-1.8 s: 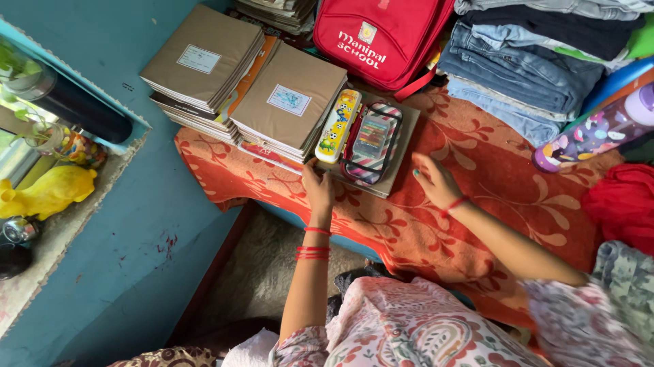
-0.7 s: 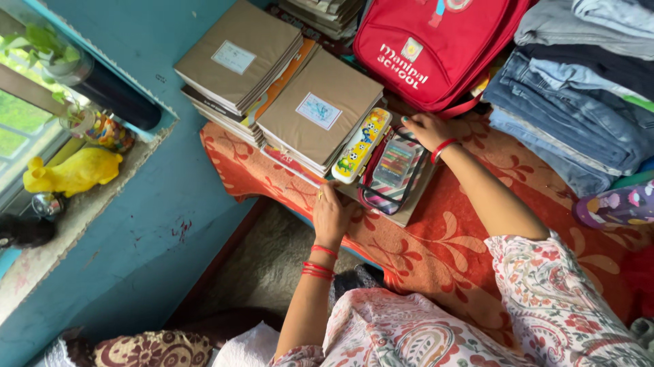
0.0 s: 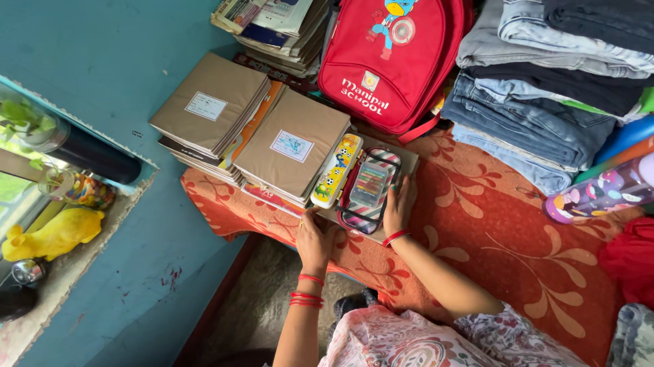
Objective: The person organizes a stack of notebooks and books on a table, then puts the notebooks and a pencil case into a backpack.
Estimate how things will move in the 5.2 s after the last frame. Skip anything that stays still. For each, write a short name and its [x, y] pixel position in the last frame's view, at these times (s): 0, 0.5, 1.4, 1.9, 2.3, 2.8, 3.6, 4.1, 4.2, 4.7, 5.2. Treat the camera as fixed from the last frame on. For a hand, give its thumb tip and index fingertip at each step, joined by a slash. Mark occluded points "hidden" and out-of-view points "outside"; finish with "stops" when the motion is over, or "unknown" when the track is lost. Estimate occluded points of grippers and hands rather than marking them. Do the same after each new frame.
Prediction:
striped zip pouch: [368, 192] [368, 192] [368, 192] [371, 192] [391, 191] [437, 168] [338, 157] [295, 134] [284, 127] outside outside
clear crayon box: [370, 183] [370, 183] [370, 183] [370, 183] [388, 183] [359, 195] stops
left hand: [336, 226]/[315, 209] [320, 220]/[304, 206] [331, 222]/[329, 198] [329, 225]/[328, 199] [328, 226]/[327, 201] [321, 225]/[310, 204] [243, 151]/[294, 140] [273, 154]/[258, 130] [260, 144]/[249, 120] [207, 3]/outside outside
right hand: [391, 189]/[408, 176] [380, 239]/[406, 201] [387, 229]/[408, 187] [385, 171]/[396, 145] [404, 153]/[402, 146] [439, 119]/[436, 115] [372, 120]/[366, 104] [336, 96]/[329, 87] [321, 100]/[321, 83] [337, 163]/[348, 134] [342, 177]/[349, 154]

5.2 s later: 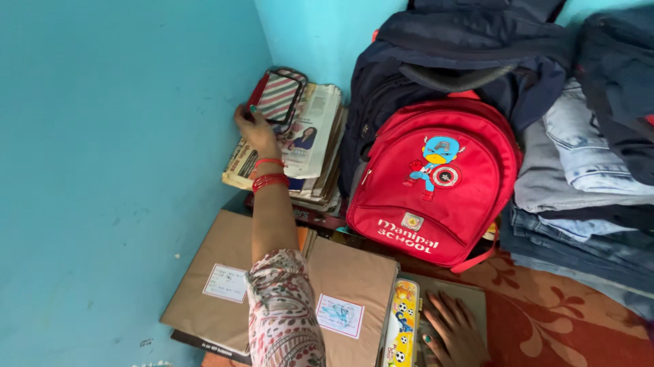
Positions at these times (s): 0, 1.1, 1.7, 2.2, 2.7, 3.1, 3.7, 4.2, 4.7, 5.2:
striped zip pouch: [276, 99] [300, 123] stops
red school backpack: [434, 178] [431, 192] [420, 238] [414, 234] [418, 233] [415, 232] [414, 233] [411, 228] [420, 218] [408, 212]
left hand: [254, 108]/[238, 104] [488, 221]/[512, 187] outside/[525, 344] [480, 338]/[482, 320] [483, 309]/[473, 300] [490, 307]/[480, 302] [474, 315]/[476, 299] [494, 313]/[487, 290] [512, 295]/[504, 266] [501, 290]/[499, 258]
right hand: [427, 340]/[427, 307] [453, 348]/[448, 327] [563, 334]/[542, 330] [517, 325]/[511, 307] [498, 320]/[508, 309] [510, 303]/[499, 294] [504, 296]/[483, 285] [503, 285]/[501, 279] [548, 265]/[552, 262] [524, 271]/[521, 273]

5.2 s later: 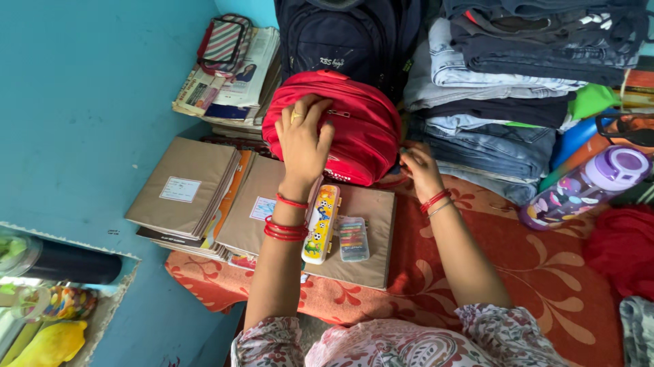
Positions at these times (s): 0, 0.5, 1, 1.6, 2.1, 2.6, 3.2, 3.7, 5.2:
yellow pencil case: [321, 223] [321, 223] [321, 223] [321, 223] [321, 223] [321, 223] [317, 218] [315, 214] [422, 255]
clear crayon box: [353, 240] [353, 240] [353, 240] [353, 240] [353, 240] [353, 240] [353, 240] [353, 240] [347, 224]
red school backpack: [333, 127] [324, 130] [322, 143] [321, 146] [317, 146] [308, 147] [307, 140] [314, 130] [320, 138]
left hand: [329, 126]/[327, 102] [323, 148]/[310, 123] [328, 154]/[311, 145] [318, 152]/[313, 151] [248, 141]/[245, 140] [252, 125]/[251, 126] [312, 206]/[307, 202] [321, 224]/[314, 199] [371, 246]/[348, 216]
right hand: [403, 154]/[402, 156] [356, 139]/[343, 120] [345, 169]/[336, 134] [339, 170]/[337, 137] [337, 175]/[333, 119] [337, 175]/[319, 124] [328, 113]/[335, 104] [334, 115]/[339, 107] [339, 122]/[349, 116]

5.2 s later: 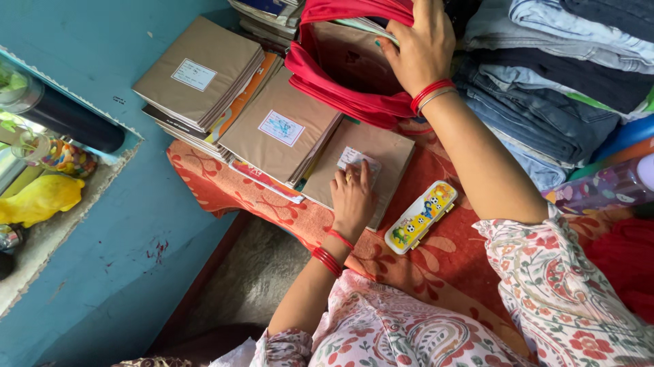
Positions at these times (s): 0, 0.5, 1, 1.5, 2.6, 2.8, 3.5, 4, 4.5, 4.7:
clear crayon box: [358, 168] [423, 211] stops
red school backpack: [356, 59] [360, 55] [360, 65] [361, 55] [374, 31] [362, 55] [359, 38] [365, 47] [359, 60] [357, 65]
small stack of brown-covered notebooks: [360, 173] [360, 173] [360, 173] [367, 169] [314, 88] [294, 85] [371, 25] stops
left hand: [375, 196]/[360, 159] [419, 229]/[407, 188] [320, 218]/[329, 216] [353, 187]/[341, 181] [285, 176]/[300, 164] [272, 165]/[296, 143] [354, 44]/[371, 31] [364, 64]/[359, 67] [348, 77]/[326, 89] [343, 92]/[324, 93]
right hand: [382, 45]/[396, 39] [385, 42]/[398, 34] [391, 42]/[400, 32] [388, 44]/[400, 35] [391, 47]/[401, 36] [378, 62]/[391, 43] [404, 38]/[391, 17] [435, 78]/[432, 64] [426, 91]/[430, 83] [423, 95]/[428, 85]

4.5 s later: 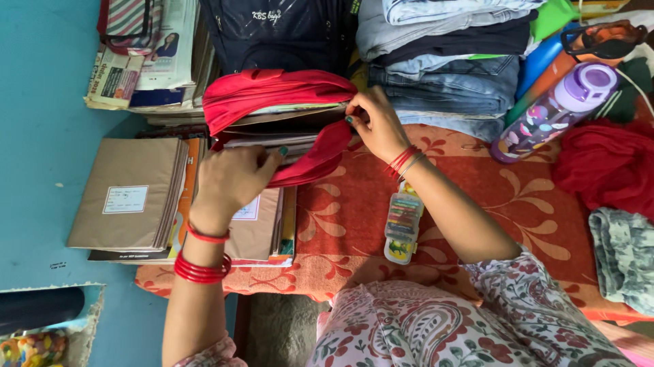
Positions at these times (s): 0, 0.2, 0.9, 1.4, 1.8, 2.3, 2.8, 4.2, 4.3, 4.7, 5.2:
red school backpack: [281, 126] [282, 131] [287, 135] [274, 125] [272, 124] [260, 106] [264, 89] [273, 86] [271, 83] [276, 76] [272, 58]
left hand: [280, 153]/[264, 168] [282, 167]/[265, 173] [273, 143]/[268, 146] [300, 144]/[286, 138] [287, 130]/[284, 129] [279, 89]/[267, 89] [250, 50]/[242, 57] [193, 49]/[181, 51] [170, 60]/[160, 60] [185, 86]/[184, 92] [293, 85]/[254, 30]
right hand: [353, 120]/[352, 113] [352, 125]/[352, 117] [358, 136]/[365, 152] [294, 126]/[308, 133] [308, 143]/[299, 117] [296, 102]/[287, 78] [284, 65]/[288, 47] [277, 53]/[275, 45] [281, 49]/[278, 43] [282, 27]/[285, 24] outside

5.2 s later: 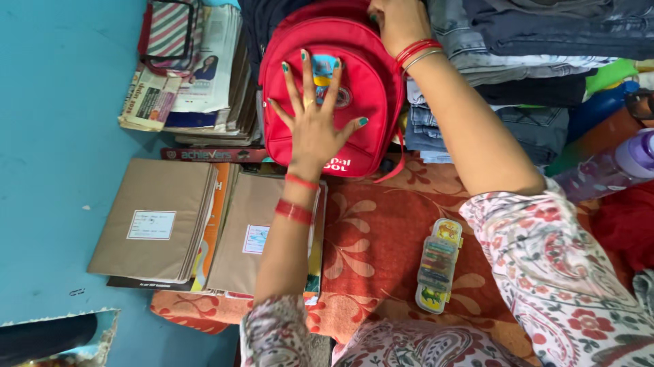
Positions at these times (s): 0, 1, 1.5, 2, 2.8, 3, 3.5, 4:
yellow pencil case: [438, 265] [450, 273] [361, 241] [343, 241] stops
clear crayon box: [437, 262] [441, 270] [358, 239] [341, 234] stops
left hand: [359, 123]/[333, 68] [436, 288]/[431, 264] [358, 261]/[343, 244] [333, 322]/[306, 325] [274, 274]/[250, 283] [268, 283]/[241, 287] [264, 290]/[233, 289] [262, 290]/[233, 284]
right hand: [374, 14]/[369, 10] [466, 295]/[461, 271] [379, 273]/[372, 246] [373, 280]/[373, 239] [337, 232]/[337, 204] [279, 193]/[274, 163] [252, 179]/[272, 170] [252, 183]/[265, 168]

